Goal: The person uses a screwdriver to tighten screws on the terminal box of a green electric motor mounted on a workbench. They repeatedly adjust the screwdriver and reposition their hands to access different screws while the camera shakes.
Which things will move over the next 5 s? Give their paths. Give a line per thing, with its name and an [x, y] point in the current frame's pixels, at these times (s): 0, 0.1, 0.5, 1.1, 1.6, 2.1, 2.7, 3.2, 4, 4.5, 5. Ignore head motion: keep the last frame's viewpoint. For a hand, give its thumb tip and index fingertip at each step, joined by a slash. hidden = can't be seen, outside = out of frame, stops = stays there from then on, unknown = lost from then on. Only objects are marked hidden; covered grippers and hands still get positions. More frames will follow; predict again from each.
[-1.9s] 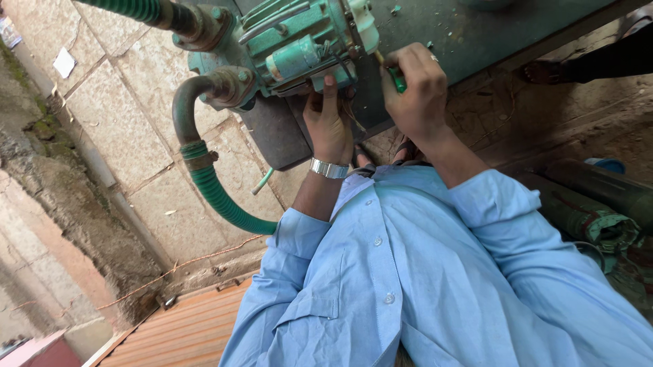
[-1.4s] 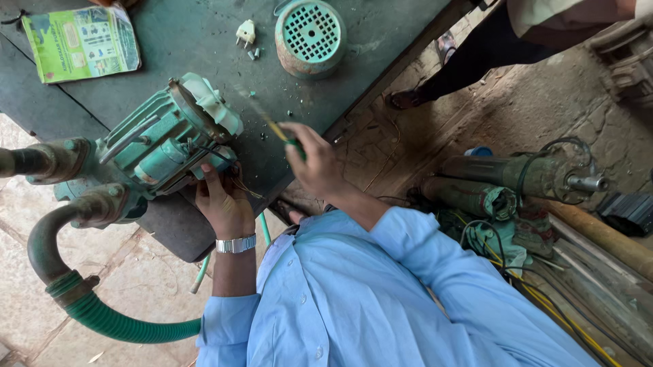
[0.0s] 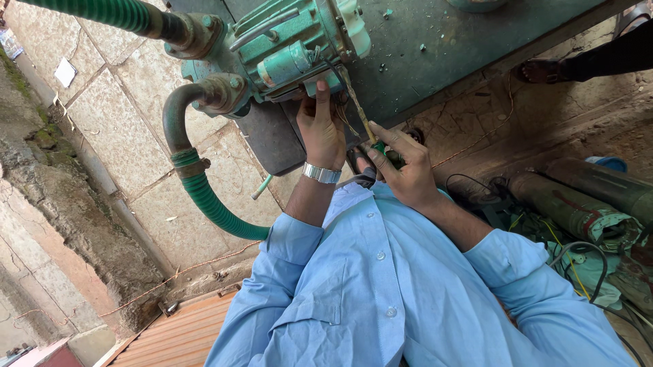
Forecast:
green-handled screwdriver: [365, 122] [366, 122] [367, 123] [371, 125] [370, 125] [373, 124] [374, 125] [375, 124] [373, 129] [379, 128] [383, 127]
right hand: [371, 152]/[372, 124] [371, 151]/[371, 123] [372, 151]/[371, 124] [369, 157]/[377, 131] [378, 147]/[375, 131] [380, 148]/[379, 134] [378, 150]/[380, 129] [384, 149]/[391, 124] [377, 152]/[381, 137] [382, 152]/[396, 134] [390, 148]/[405, 130]

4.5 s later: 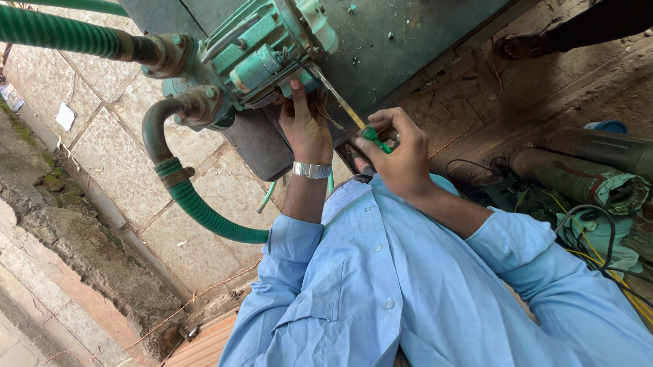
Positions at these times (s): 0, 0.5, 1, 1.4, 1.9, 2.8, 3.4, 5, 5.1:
green-handled screwdriver: [353, 115] [357, 113] [355, 113] [352, 114] [356, 114] [389, 68] [324, 31] stops
left hand: [294, 85]/[296, 80] [294, 86]/[297, 79] [294, 85]/[295, 77] [295, 85]/[294, 77] [297, 85]/[295, 79] [281, 88]/[290, 81] [198, 291]/[242, 283] unknown
right hand: [359, 137]/[370, 118] [365, 132]/[377, 113] [362, 133]/[374, 111] [359, 136]/[372, 114] [362, 135]/[376, 111] [400, 95]/[404, 77] [377, 38]/[376, 28] [363, 16]/[361, 14] [372, 11]/[368, 9]

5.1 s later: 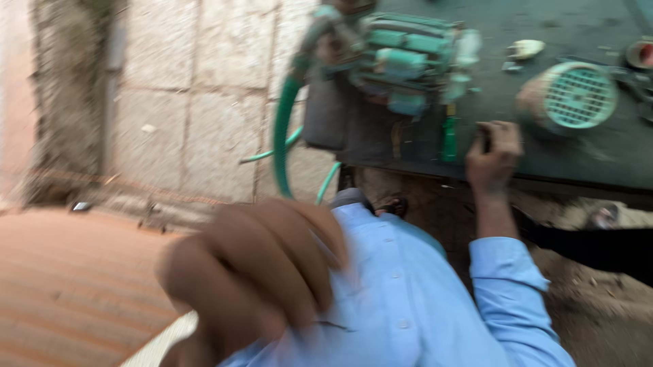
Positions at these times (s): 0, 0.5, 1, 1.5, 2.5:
green electric pump motor with hoses: [400, 56] [400, 56] [406, 47] outside outside
left hand: [217, 360]/[276, 311] [304, 153]/[295, 110] [284, 54]/[270, 3] outside outside
right hand: [482, 128]/[482, 125] [497, 116]/[495, 107] [499, 54]/[492, 33] outside outside

